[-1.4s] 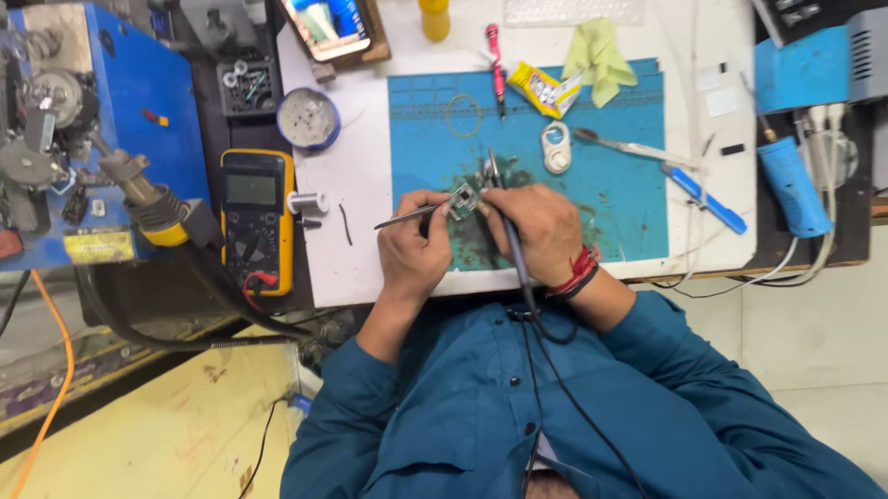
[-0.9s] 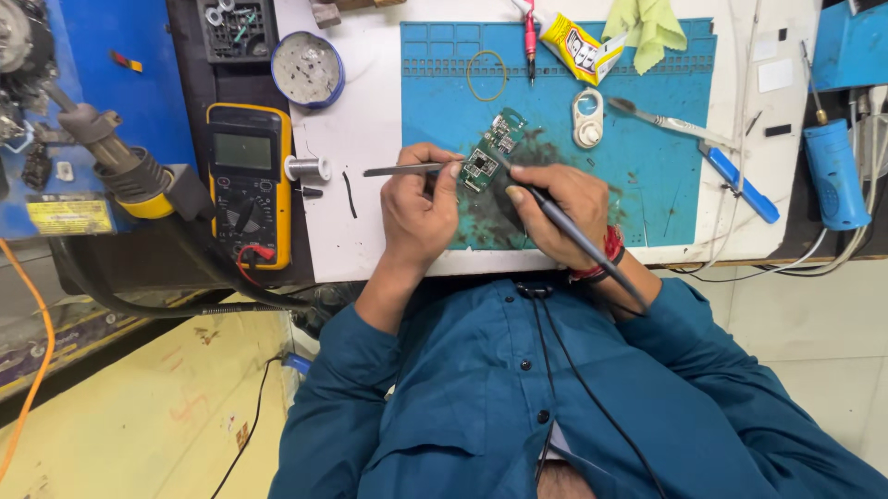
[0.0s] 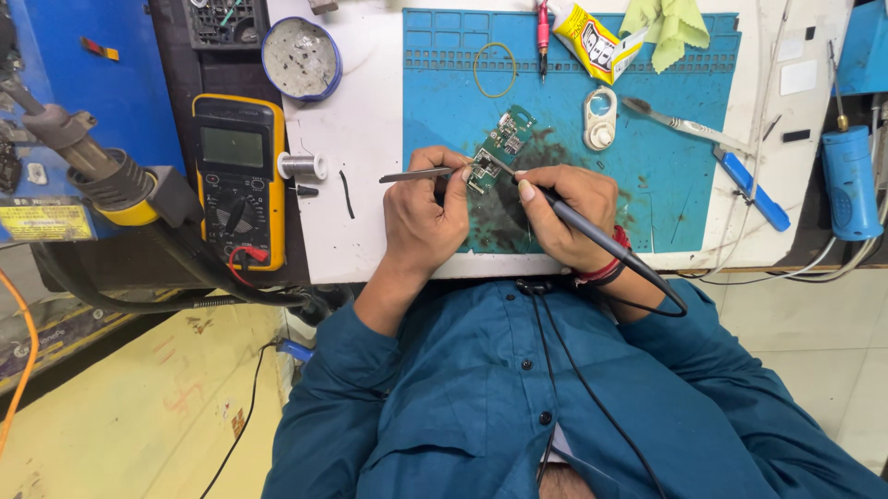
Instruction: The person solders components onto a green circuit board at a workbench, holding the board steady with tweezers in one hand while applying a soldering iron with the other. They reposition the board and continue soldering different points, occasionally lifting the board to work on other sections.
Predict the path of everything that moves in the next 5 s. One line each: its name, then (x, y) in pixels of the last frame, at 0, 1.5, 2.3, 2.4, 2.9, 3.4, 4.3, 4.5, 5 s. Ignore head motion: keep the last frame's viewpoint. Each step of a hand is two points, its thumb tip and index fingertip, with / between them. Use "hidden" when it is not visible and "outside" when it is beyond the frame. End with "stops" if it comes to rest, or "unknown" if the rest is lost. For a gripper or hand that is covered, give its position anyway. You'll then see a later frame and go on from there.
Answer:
green circuit board: (497, 148) (497, 148) (494, 160) (492, 164) (501, 172) stops
grey soldering iron: (579, 222) (577, 224) (525, 202) (524, 206) (535, 215) (595, 225) stops
right hand: (524, 185)/(523, 179) (523, 185)/(524, 178) (520, 182)/(499, 143) (514, 181)/(496, 145) (497, 190)/(521, 151) (526, 187)/(532, 178) (521, 187)/(525, 187) stops

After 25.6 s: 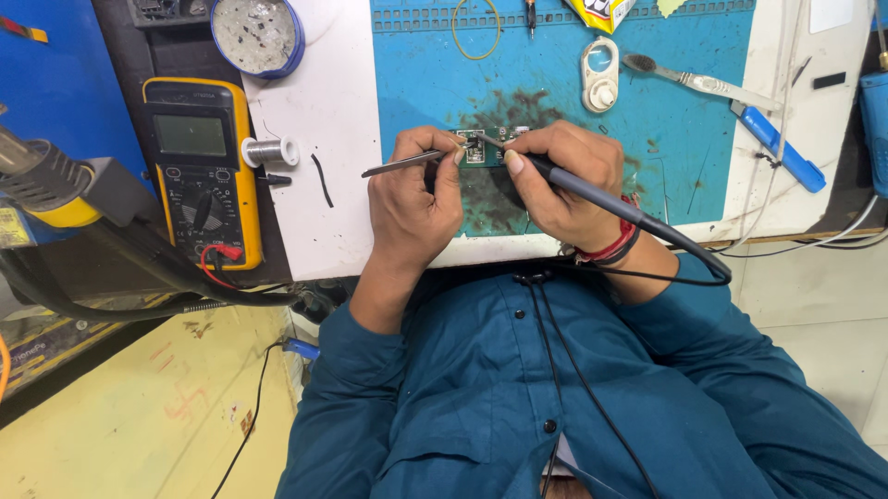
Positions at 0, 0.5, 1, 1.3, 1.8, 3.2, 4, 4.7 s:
green circuit board: (490, 147) (489, 149) (474, 154) stops
metal tweezers: (409, 161) (413, 165) (409, 167) (419, 166) (418, 165) (418, 165) (417, 166) (353, 286)
grey soldering iron: (592, 193) (539, 212) (577, 203) (590, 214) (587, 211) (585, 208) (581, 207) (513, 209)
left hand: (456, 150)/(447, 145) (454, 154)/(447, 146) (456, 150)/(445, 143) (460, 151)/(453, 144) (459, 151)/(452, 144) (459, 150)/(452, 142) (459, 150)/(452, 142) (369, 266)/(388, 260)
right hand: (513, 153)/(515, 143) (502, 156)/(505, 128) (524, 154)/(528, 125) (523, 170)/(528, 158) (523, 170)/(525, 158) (520, 159)/(525, 149) (516, 158)/(520, 146) (499, 183)/(468, 153)

